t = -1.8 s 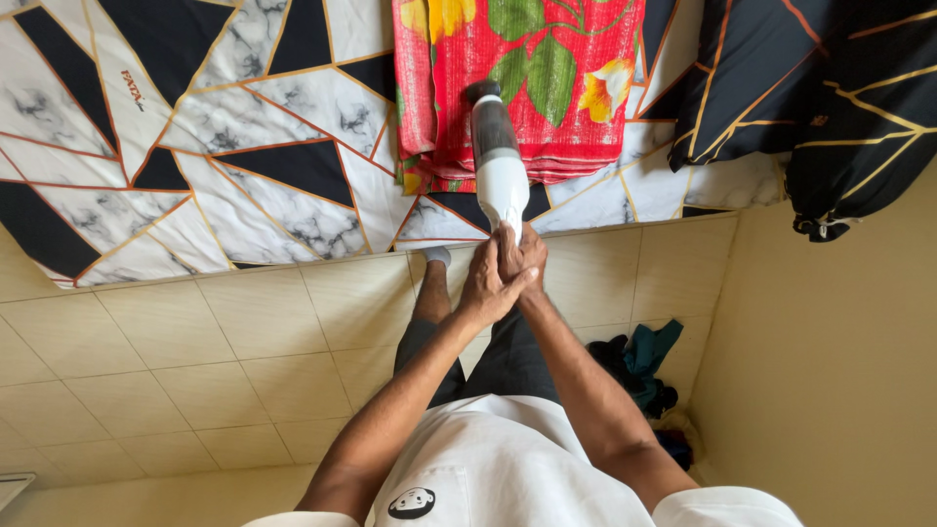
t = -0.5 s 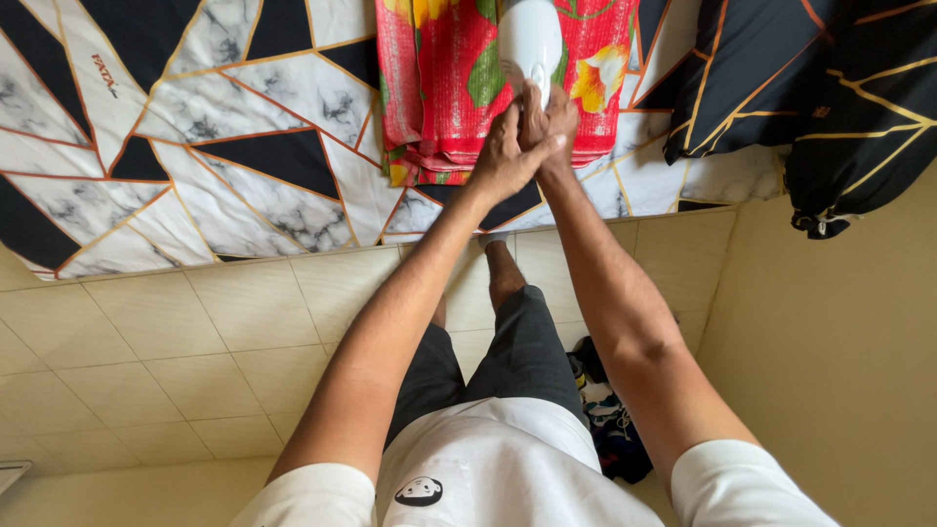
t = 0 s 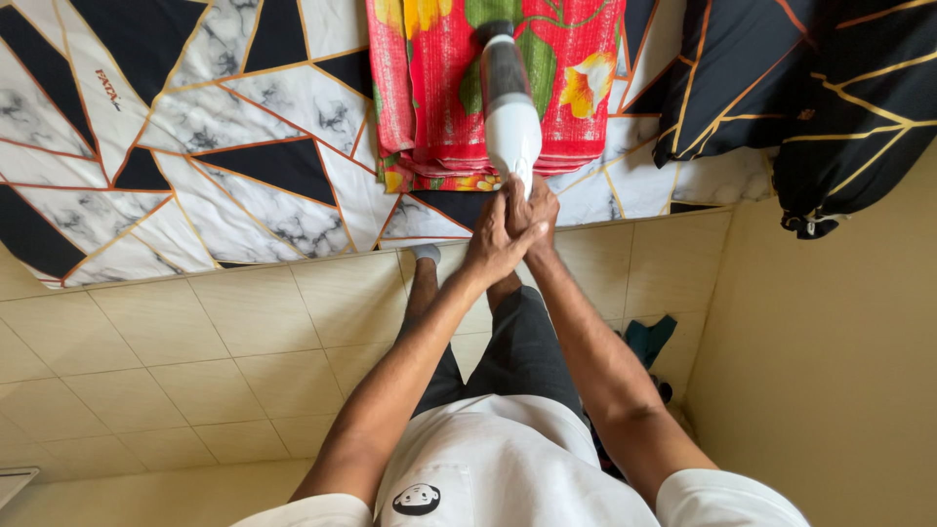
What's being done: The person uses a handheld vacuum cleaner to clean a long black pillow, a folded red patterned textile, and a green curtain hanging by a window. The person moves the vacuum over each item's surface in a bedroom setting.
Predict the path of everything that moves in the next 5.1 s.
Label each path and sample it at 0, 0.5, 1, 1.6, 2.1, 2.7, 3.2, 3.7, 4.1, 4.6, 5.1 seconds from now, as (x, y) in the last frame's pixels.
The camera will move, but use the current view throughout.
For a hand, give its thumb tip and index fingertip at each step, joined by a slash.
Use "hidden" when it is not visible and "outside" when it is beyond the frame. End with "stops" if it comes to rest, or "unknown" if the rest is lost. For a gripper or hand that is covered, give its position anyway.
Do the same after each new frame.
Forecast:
white handheld vacuum cleaner: (511, 117) (509, 217) (523, 242) (566, 32) (554, 138) (552, 225) (585, 159) (612, 50) (602, 140) (593, 223) (650, 123)
left hand: (543, 226)/(508, 175) (542, 320)/(509, 270) (558, 352)/(522, 297) (595, 149)/(558, 95) (586, 251)/(550, 200) (584, 331)/(547, 280) (608, 282)/(575, 227) (634, 165)/(598, 112) (625, 252)/(590, 200) (619, 332)/(585, 279) (671, 251)/(634, 192)
right hand: (516, 174)/(518, 183) (515, 270)/(514, 275) (529, 297)/(526, 304) (565, 89)/(564, 109) (557, 199)/(556, 212) (554, 280)/(552, 289) (584, 229)/(578, 238) (607, 108)/(603, 126) (600, 197)/(597, 207) (593, 278)/(586, 286) (641, 194)/(633, 203)

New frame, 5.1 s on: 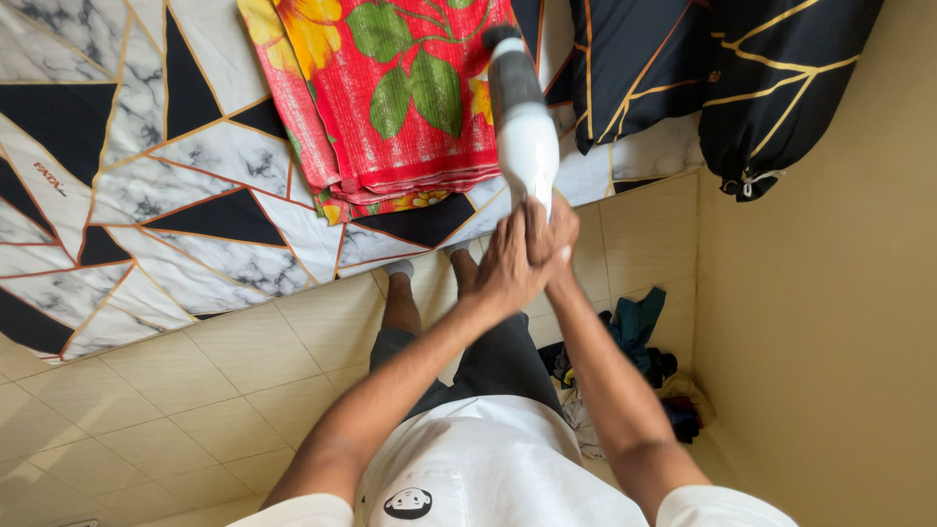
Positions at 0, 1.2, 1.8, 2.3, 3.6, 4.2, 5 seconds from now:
white handheld vacuum cleaner: (526, 129) (542, 238) (506, 272) (439, 219) (485, 43) (515, 111) (569, 347)
folded red floral textile: (388, 91) (388, 91) (388, 91) (388, 91) (394, 92) (454, 56) (450, 61)
left hand: (567, 254)/(526, 198) (585, 344)/(548, 292) (545, 375)/(507, 326) (489, 284)/(475, 277) (519, 102)/(503, 107) (549, 200)/(529, 192) (596, 483)/(527, 408)
right hand: (533, 199)/(533, 207) (554, 290)/(547, 297) (516, 329)/(515, 331) (484, 312)/(479, 273) (523, 45)/(504, 56) (580, 149)/(543, 155) (536, 478)/(520, 453)

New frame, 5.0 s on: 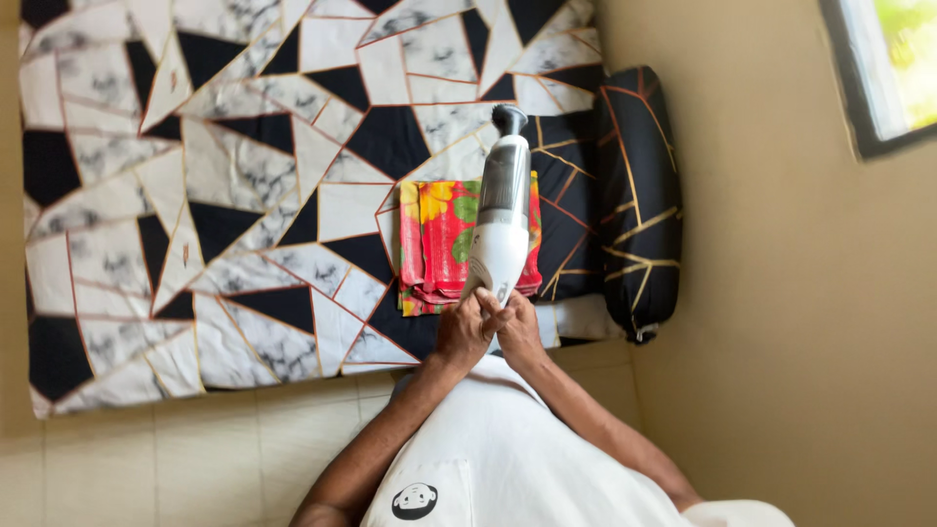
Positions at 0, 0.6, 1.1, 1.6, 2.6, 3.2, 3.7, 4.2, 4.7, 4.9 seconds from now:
white handheld vacuum cleaner: (501, 231) (486, 229) (542, 144) outside hidden hidden hidden hidden hidden hidden
left hand: (510, 311)/(483, 310) (449, 307)/(434, 314) (482, 237)/(469, 245) outside outside unknown
right hand: (484, 294)/(478, 298) (443, 293)/(438, 296) (490, 216)/(488, 216) outside outside unknown

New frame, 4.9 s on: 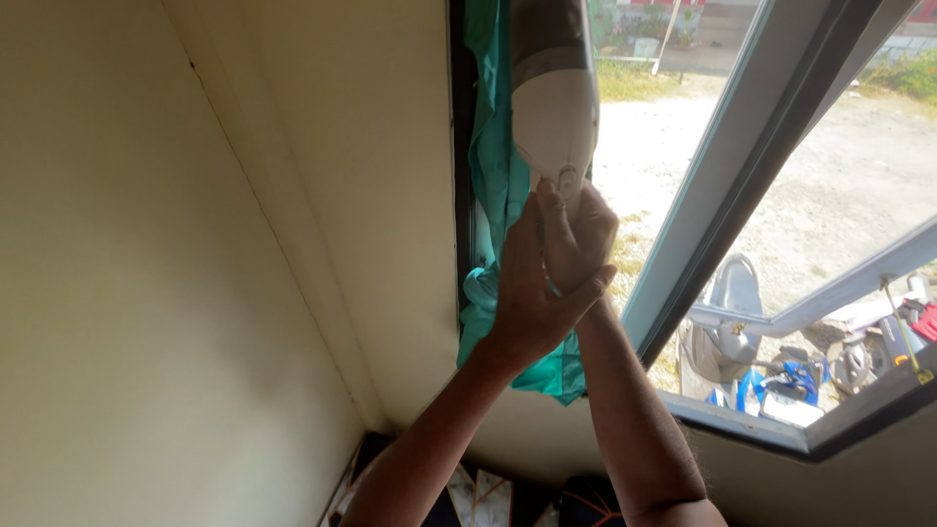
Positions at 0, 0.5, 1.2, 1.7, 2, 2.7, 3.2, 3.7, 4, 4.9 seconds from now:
white handheld vacuum cleaner: (553, 88) (526, 169) (509, 285) (511, 323) (526, 299) (546, 147) (541, 205) (552, 251) (572, 215) (553, 331)
left hand: (607, 274)/(542, 183) (579, 348)/(515, 267) (557, 439)/(500, 362) (560, 474)/(506, 399) (568, 464)/(516, 381) (604, 328)/(530, 245) (600, 370)/(530, 294) (608, 420)/(549, 334) (621, 391)/(562, 306) (604, 494)/(548, 407)
right hand: (552, 184)/(542, 201) (526, 262)/(520, 278) (505, 361)/(504, 367) (506, 395)/(508, 392) (521, 377)/(520, 381) (561, 243)/(539, 231) (556, 287)/(532, 281) (556, 335)/(544, 323) (577, 301)/(561, 290) (555, 404)/(549, 408)

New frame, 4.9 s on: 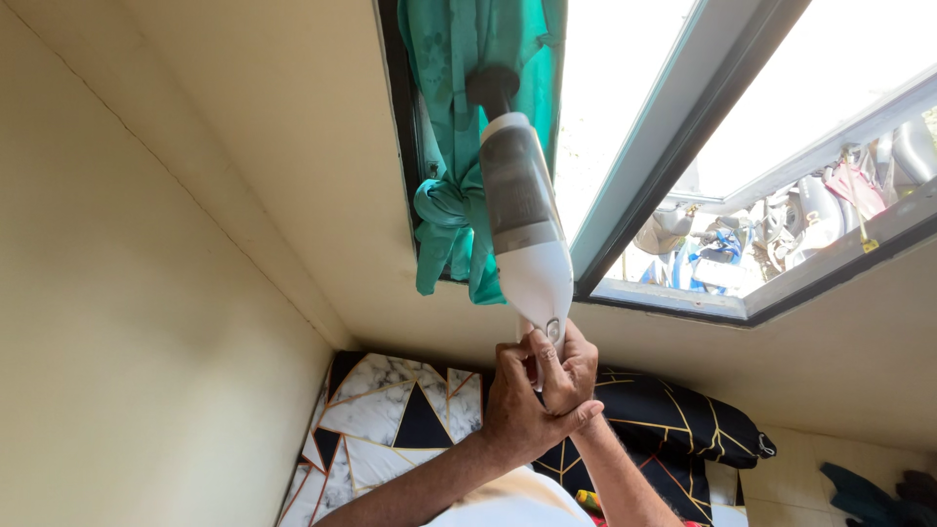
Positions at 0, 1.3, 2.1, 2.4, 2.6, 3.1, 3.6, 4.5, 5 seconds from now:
white handheld vacuum cleaner: (531, 252) (555, 298) (517, 310) (498, 334) (484, 338) (454, 348) (470, 355) (506, 328) (519, 337)
left hand: (594, 412)/(531, 334) (593, 455)/(550, 376) (575, 460)/(529, 385) (562, 475)/(520, 401) (547, 477)/(506, 411) (518, 482)/(483, 428) (519, 496)/(483, 429) (542, 481)/(506, 398) (554, 500)/(519, 407)
right hand: (540, 333)/(533, 336) (551, 371)/(547, 370) (522, 381)/(523, 377) (503, 401)/(507, 387) (489, 406)/(493, 390) (458, 415)/(466, 400) (468, 420)/(473, 413) (500, 398)/(505, 397) (517, 415)/(516, 408)

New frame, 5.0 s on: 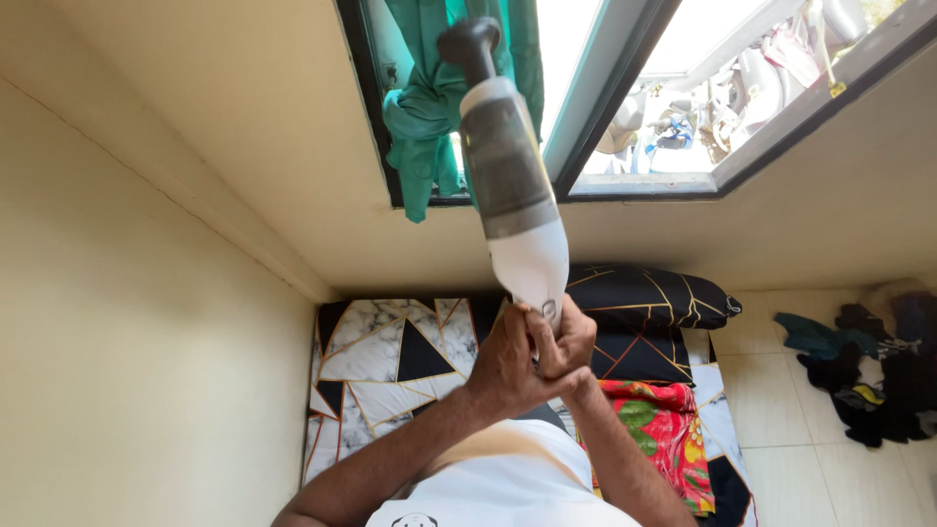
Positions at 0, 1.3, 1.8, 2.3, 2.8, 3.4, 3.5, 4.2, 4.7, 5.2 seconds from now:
white handheld vacuum cleaner: (524, 234) (524, 266) (516, 294) (521, 282) (552, 286) (566, 286) (562, 285) (561, 283) (574, 281) (569, 271)
left hand: (585, 379)/(536, 303) (563, 397)/(527, 329) (569, 408)/(528, 354) (587, 372)/(539, 333) (617, 377)/(566, 339) (636, 376)/(579, 333) (638, 376)/(581, 337) (631, 365)/(567, 327) (642, 369)/(587, 336) (649, 362)/(592, 329)
right hand: (537, 309)/(533, 304) (531, 332)/(523, 324) (529, 348)/(522, 343) (540, 328)/(539, 334) (570, 332)/(562, 334) (586, 329)/(582, 334) (587, 332)/(583, 331) (581, 325)/(580, 330) (595, 324)/(583, 329) (594, 318)/(582, 318)

